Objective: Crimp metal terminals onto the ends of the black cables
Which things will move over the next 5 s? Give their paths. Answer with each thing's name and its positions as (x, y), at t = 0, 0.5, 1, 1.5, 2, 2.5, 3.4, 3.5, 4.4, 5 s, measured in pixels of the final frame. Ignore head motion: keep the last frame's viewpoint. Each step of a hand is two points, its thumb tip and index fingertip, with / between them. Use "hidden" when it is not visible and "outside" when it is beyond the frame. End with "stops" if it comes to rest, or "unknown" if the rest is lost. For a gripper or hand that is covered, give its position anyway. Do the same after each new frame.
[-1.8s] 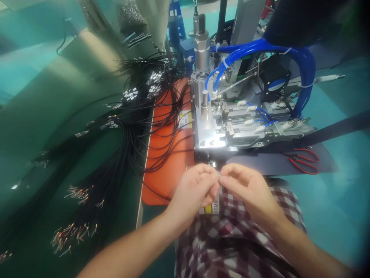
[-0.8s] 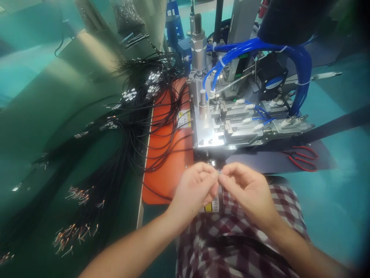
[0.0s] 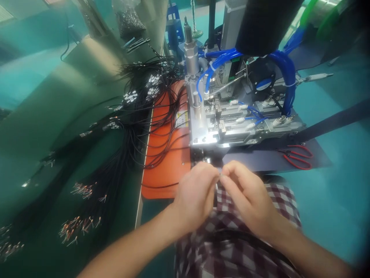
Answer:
black cable with stripped wire ends: (156, 188) (155, 187) (153, 189) (150, 188) (150, 184) (150, 185) (148, 186) (150, 186) (155, 180) (155, 180)
left hand: (216, 182)/(223, 185) (215, 172)/(210, 178) (213, 174)/(209, 182) (211, 166)/(207, 174) (208, 162)/(203, 169) (209, 162)/(205, 169) (213, 168)/(209, 175) (211, 165)/(209, 168) (200, 167)/(208, 162) (200, 167)/(207, 161)
right hand: (224, 177)/(225, 185) (215, 179)/(216, 183) (215, 176)/(216, 182) (215, 163)/(215, 169) (205, 163)/(209, 169) (211, 162)/(214, 172) (212, 163)/(217, 174) (212, 160)/(218, 172) (211, 156)/(214, 165) (211, 157)/(213, 166)

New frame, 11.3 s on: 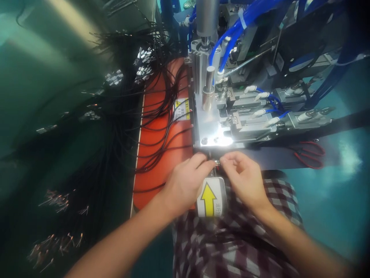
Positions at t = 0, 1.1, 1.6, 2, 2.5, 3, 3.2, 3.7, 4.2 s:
black cable with stripped wire ends: (149, 189) (149, 190) (149, 192) (139, 198) (140, 191) (146, 189) (146, 184) (146, 179) (146, 179)
left hand: (207, 171)/(215, 165) (208, 171)/(214, 165) (207, 170)/(216, 165) (191, 171)/(198, 172) (189, 170)/(196, 167) (182, 186)/(194, 167) (178, 189)/(192, 166) (178, 187)/(190, 166) (179, 186)/(186, 164)
right hand: (221, 157)/(221, 163) (222, 162)/(224, 169) (219, 159)/(224, 167) (220, 159)/(224, 169) (220, 160)/(224, 169) (219, 159)/(223, 168) (219, 160)/(223, 168) (219, 160)/(224, 169) (245, 161)/(239, 170)

